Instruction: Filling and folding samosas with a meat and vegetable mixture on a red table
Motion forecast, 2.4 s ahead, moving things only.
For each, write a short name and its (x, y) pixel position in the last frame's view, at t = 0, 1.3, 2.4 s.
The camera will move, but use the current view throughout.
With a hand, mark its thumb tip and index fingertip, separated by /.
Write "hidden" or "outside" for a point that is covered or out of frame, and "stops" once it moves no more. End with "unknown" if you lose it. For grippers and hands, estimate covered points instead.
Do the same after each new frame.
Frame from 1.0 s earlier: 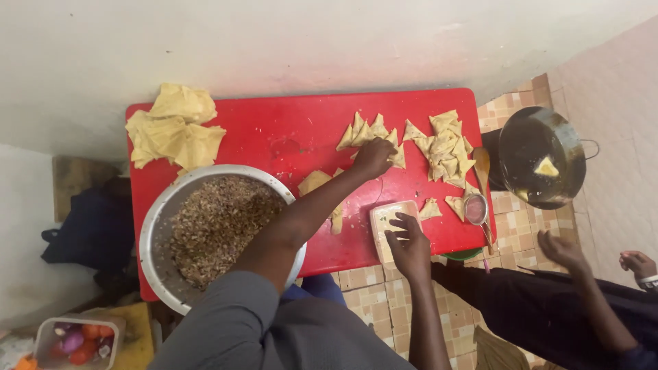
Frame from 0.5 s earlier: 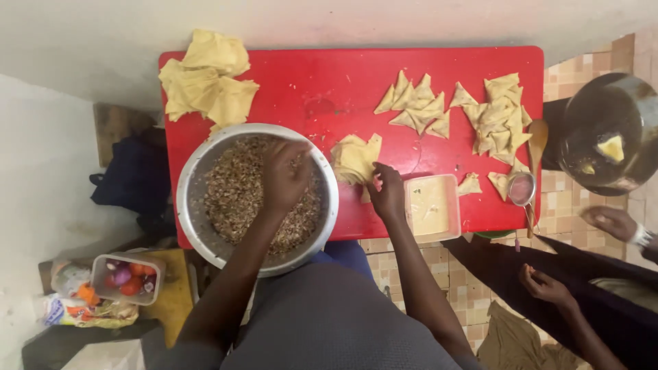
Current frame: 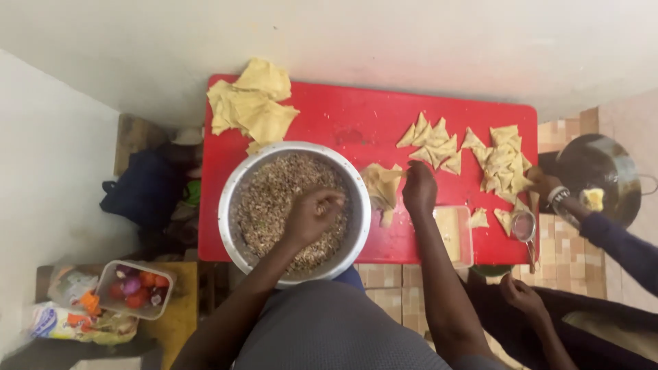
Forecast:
pale yellow samosa wrapper: (383, 185) (321, 175) (324, 202)
left hand: (338, 201)/(344, 194) (305, 191)/(301, 166) (309, 243)/(317, 176)
right hand: (409, 171)/(409, 163) (307, 196)/(315, 178) (318, 177)/(322, 158)

